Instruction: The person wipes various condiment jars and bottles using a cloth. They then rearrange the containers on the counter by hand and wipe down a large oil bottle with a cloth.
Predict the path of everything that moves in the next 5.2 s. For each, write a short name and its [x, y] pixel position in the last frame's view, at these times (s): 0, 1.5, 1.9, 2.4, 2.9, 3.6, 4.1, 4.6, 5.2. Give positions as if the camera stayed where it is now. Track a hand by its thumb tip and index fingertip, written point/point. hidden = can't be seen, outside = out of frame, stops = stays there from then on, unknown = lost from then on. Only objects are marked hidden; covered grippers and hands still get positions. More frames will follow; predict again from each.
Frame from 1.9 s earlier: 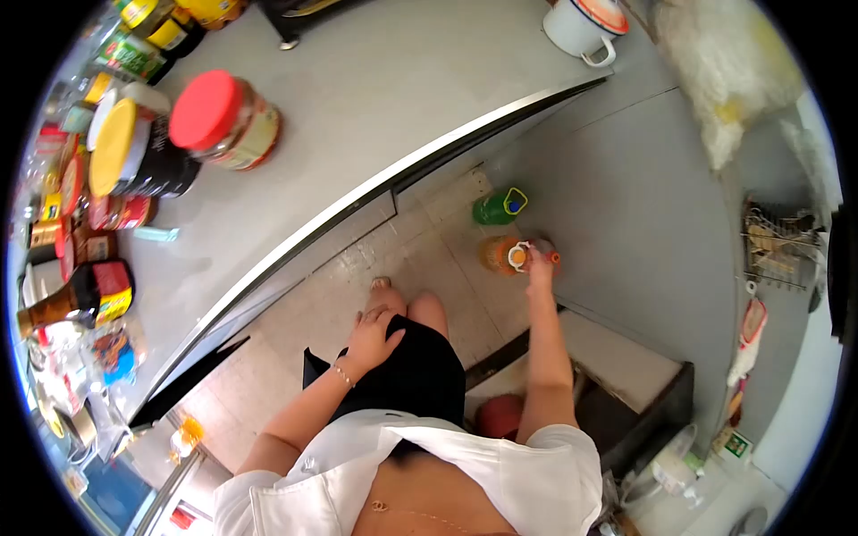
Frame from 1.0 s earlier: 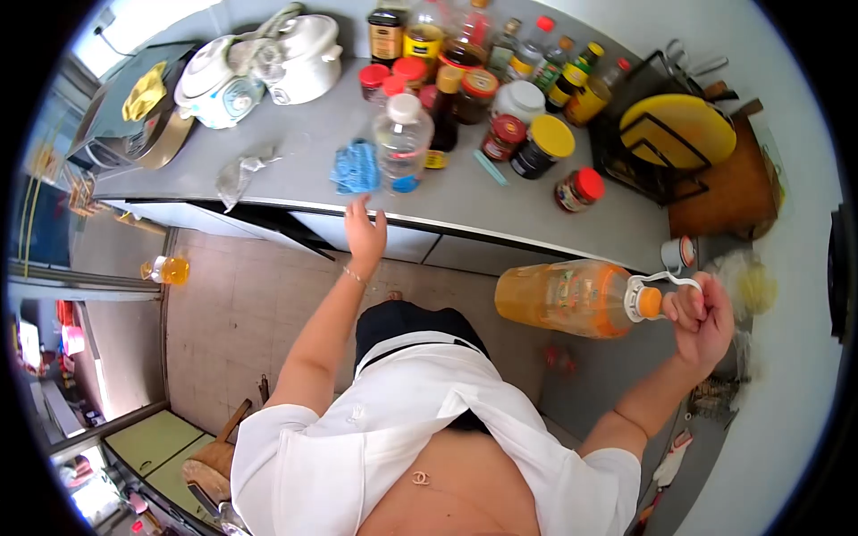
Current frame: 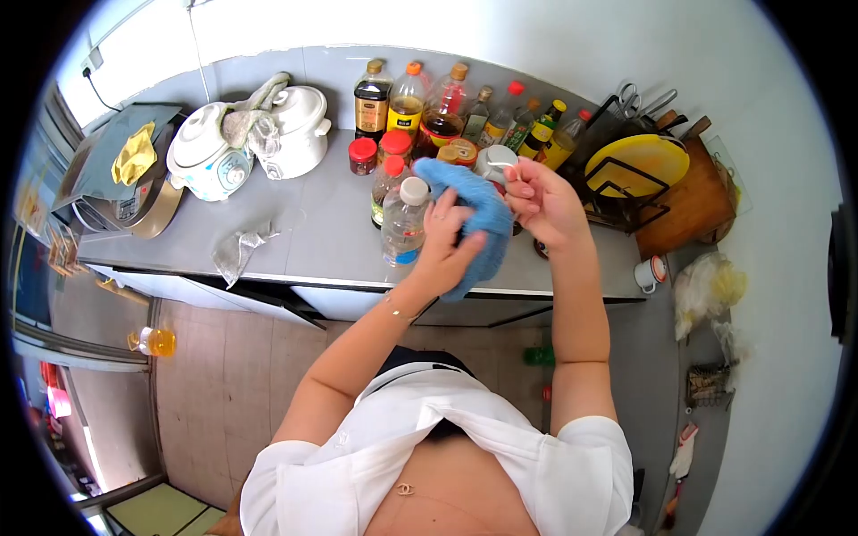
large oil bottle with orange cap and white handle: [461, 161] [521, 208] [504, 228] [526, 241] [520, 217] [513, 212] [516, 239] [518, 232] [526, 247]
blue cloth: [476, 221] [505, 207] [463, 250] [540, 281] [533, 234] [523, 224] [498, 267] [511, 234] [523, 250]
left hand: [477, 236]/[460, 198] [524, 233]/[504, 194] [488, 275]/[482, 257] [533, 235]/[519, 202] [542, 204]/[528, 199] [536, 202]/[526, 197] [534, 215]/[530, 205] [534, 211]/[532, 204] [544, 221]/[540, 210]
right hand: [524, 161]/[513, 175] [542, 196]/[511, 187] [545, 200]/[514, 187] [569, 270]/[556, 258] [513, 237]/[535, 227] [529, 227]/[537, 216] [526, 228]/[510, 221] [533, 215]/[519, 210] [546, 235]/[532, 227]

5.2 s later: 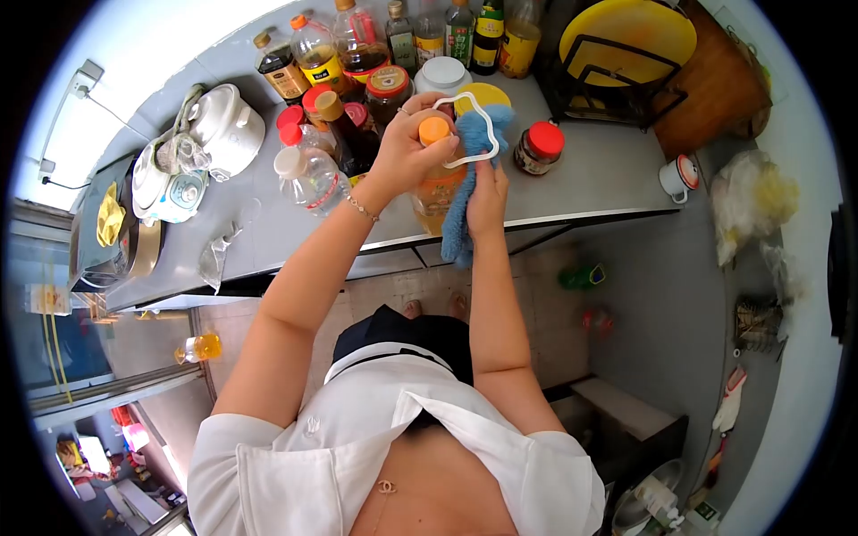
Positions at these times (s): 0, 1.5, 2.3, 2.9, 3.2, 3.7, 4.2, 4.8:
large oil bottle with orange cap and white handle: [437, 185] [441, 185] [443, 177] [430, 175] [402, 191] [166, 284] [116, 290] [133, 269]
blue cloth: [466, 181] [470, 215] [457, 221] [498, 219] [497, 205] [463, 196] [445, 196] [445, 196]
silver-gray mesh scrubbing cloth: [216, 257] [216, 257] [216, 257] [216, 257] [216, 257] [216, 257] [216, 257] [247, 220]
left hand: [455, 142]/[449, 127] [472, 154]/[458, 128] [466, 144]/[448, 122] [446, 132]/[429, 112] [411, 135]/[396, 114] [121, 253]/[114, 233] [96, 274]/[93, 268] [120, 248]/[117, 245]
right hand: [481, 156]/[465, 150] [460, 219]/[456, 208] [442, 223]/[446, 215] [530, 203]/[519, 192] [500, 176]/[498, 175] [436, 218]/[449, 198] [228, 279]/[219, 264] [241, 220]/[246, 221]

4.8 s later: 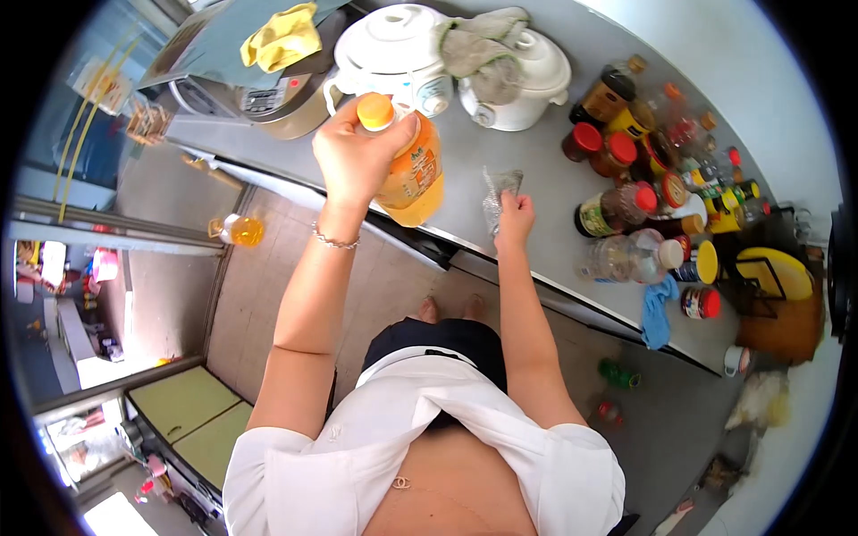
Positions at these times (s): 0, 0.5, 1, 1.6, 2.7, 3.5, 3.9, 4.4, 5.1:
large oil bottle with orange cap and white handle: [406, 167] [517, 173] [527, 175] [518, 176] [516, 179] [518, 177] stops
silver-gray mesh scrubbing cloth: [500, 194] [496, 212] [517, 196] [490, 235] [488, 222] [455, 240] [493, 218] [469, 232] [472, 240]
left hand: [411, 117]/[388, 102] [533, 133]/[506, 117] [539, 139]/[512, 124] [537, 134]/[507, 121] [536, 138]/[506, 121] [536, 139]/[508, 120] [543, 130]/[516, 115] stops
right hand: [501, 193]/[503, 197] [491, 219]/[501, 204] [501, 213]/[512, 194] [498, 223]/[505, 205] [504, 202]/[502, 202] [482, 215]/[487, 212] [509, 198]/[512, 186] [488, 216]/[498, 199] [494, 214]/[495, 201]

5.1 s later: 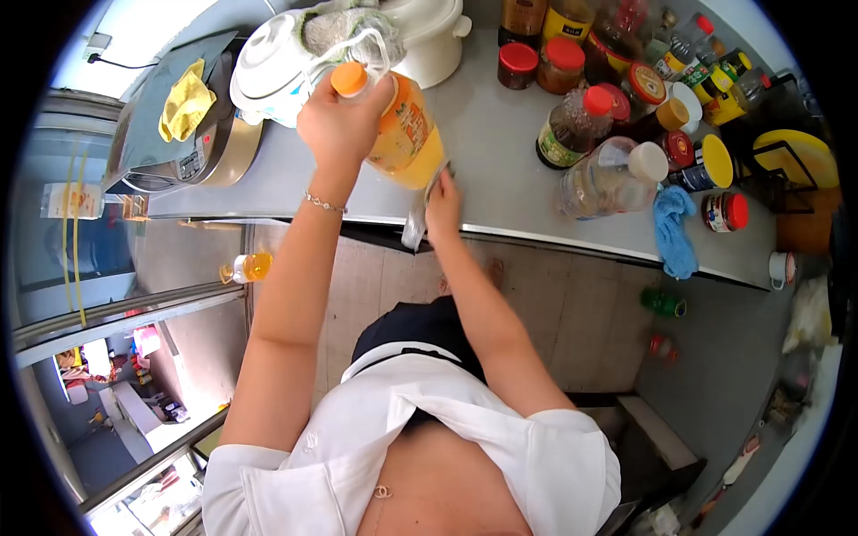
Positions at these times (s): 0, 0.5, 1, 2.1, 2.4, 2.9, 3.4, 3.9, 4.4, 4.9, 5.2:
large oil bottle with orange cap and white handle: [402, 134] [391, 133] [389, 138] [388, 142] [393, 136] [392, 138] [402, 144] [404, 143] [391, 145] [388, 140] [386, 139]
silver-gray mesh scrubbing cloth: [420, 217] [415, 178] [427, 165] [425, 193] [432, 175] [424, 192] [450, 189] [407, 220] [404, 222] [392, 226] [398, 217]
left hand: [391, 78]/[360, 75] [391, 80]/[357, 77] [388, 85]/[359, 80] [389, 103]/[372, 88] [385, 107]/[377, 87] [383, 108]/[378, 85] [374, 115]/[378, 83] [395, 104]/[363, 86] [384, 103]/[357, 87] stops
right hand: [433, 182]/[432, 166] [413, 181]/[420, 149] [415, 187]/[416, 155] [429, 177]/[426, 163] [431, 173]/[429, 166] [428, 158]/[426, 154] [467, 161]/[459, 157] [420, 192]/[428, 168] [417, 193]/[423, 172] stops

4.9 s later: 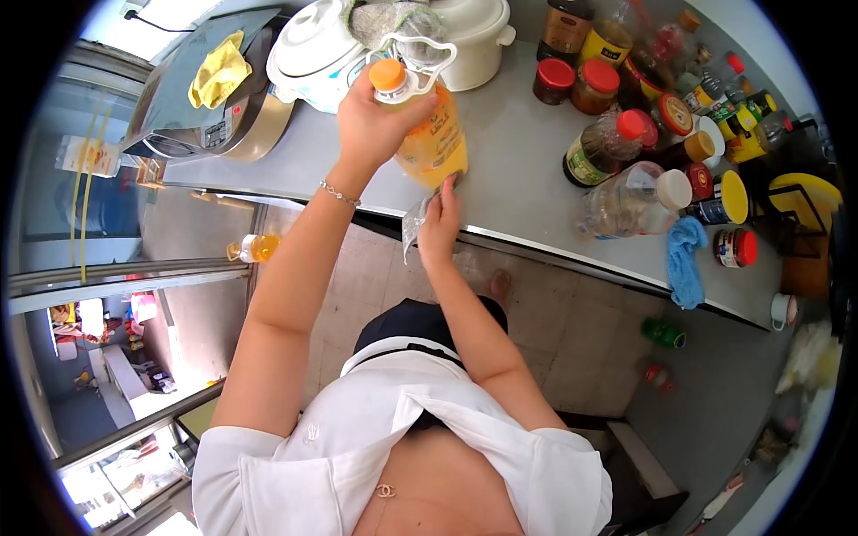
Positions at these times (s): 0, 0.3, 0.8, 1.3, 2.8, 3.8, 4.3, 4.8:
large oil bottle with orange cap and white handle: [429, 134] [427, 132] [428, 133] [427, 132] [421, 133] [469, 122] [467, 120] [469, 111]
silver-gray mesh scrubbing cloth: [416, 221] [423, 213] [433, 214] [433, 209] [451, 205] [457, 204] [469, 213] [475, 181]
left hand: [431, 96]/[405, 75] [429, 95]/[405, 74] [429, 97]/[406, 75] [431, 98]/[406, 74] [424, 107]/[410, 68] [487, 104]/[508, 65] [479, 101]/[509, 50] [507, 76]/[482, 37]
right hand: [437, 193]/[450, 168] [439, 194]/[448, 168] [445, 189]/[455, 161] [444, 191]/[452, 160] [460, 167]/[462, 144] [488, 184]/[508, 172] [492, 196]/[506, 182] [495, 157]/[504, 135]

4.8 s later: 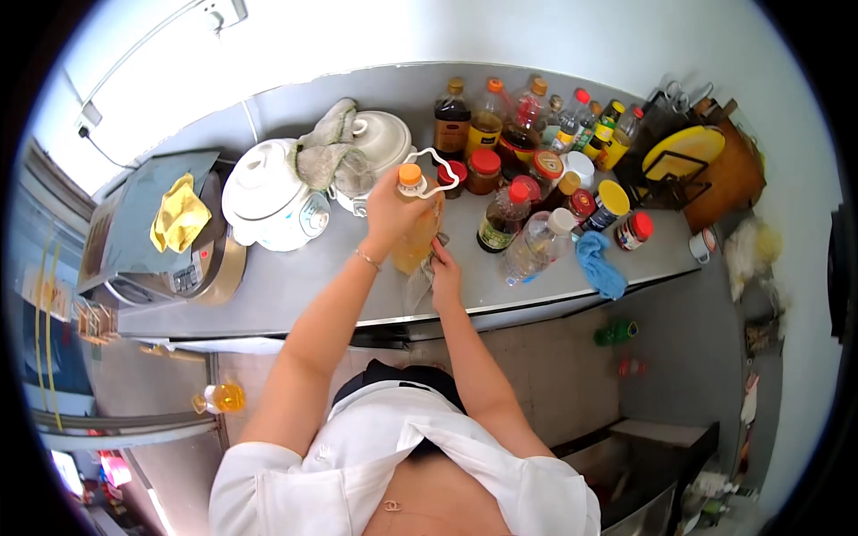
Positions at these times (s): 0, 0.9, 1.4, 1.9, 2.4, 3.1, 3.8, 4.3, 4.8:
large oil bottle with orange cap and white handle: [416, 225] [417, 229] [412, 231] [413, 235] [408, 243] [412, 242] [409, 239] [413, 239] [418, 235]
silver-gray mesh scrubbing cloth: [422, 276] [422, 273] [422, 259] [467, 232] [443, 224] [472, 212] [449, 225] [454, 217] [446, 207]
left hand: [436, 194]/[412, 170] [422, 198]/[413, 173] [416, 206]/[413, 176] [428, 210]/[413, 172] [431, 227]/[409, 164] [436, 213]/[424, 181] [432, 217]/[421, 189] stops
right hand: [431, 253]/[433, 235] [442, 249]/[446, 241] [436, 237]/[442, 223] [478, 223]/[477, 213] [446, 215]/[446, 198] [484, 200]/[481, 187] [457, 227]/[450, 205] [460, 224]/[454, 199] [439, 233]/[437, 209]

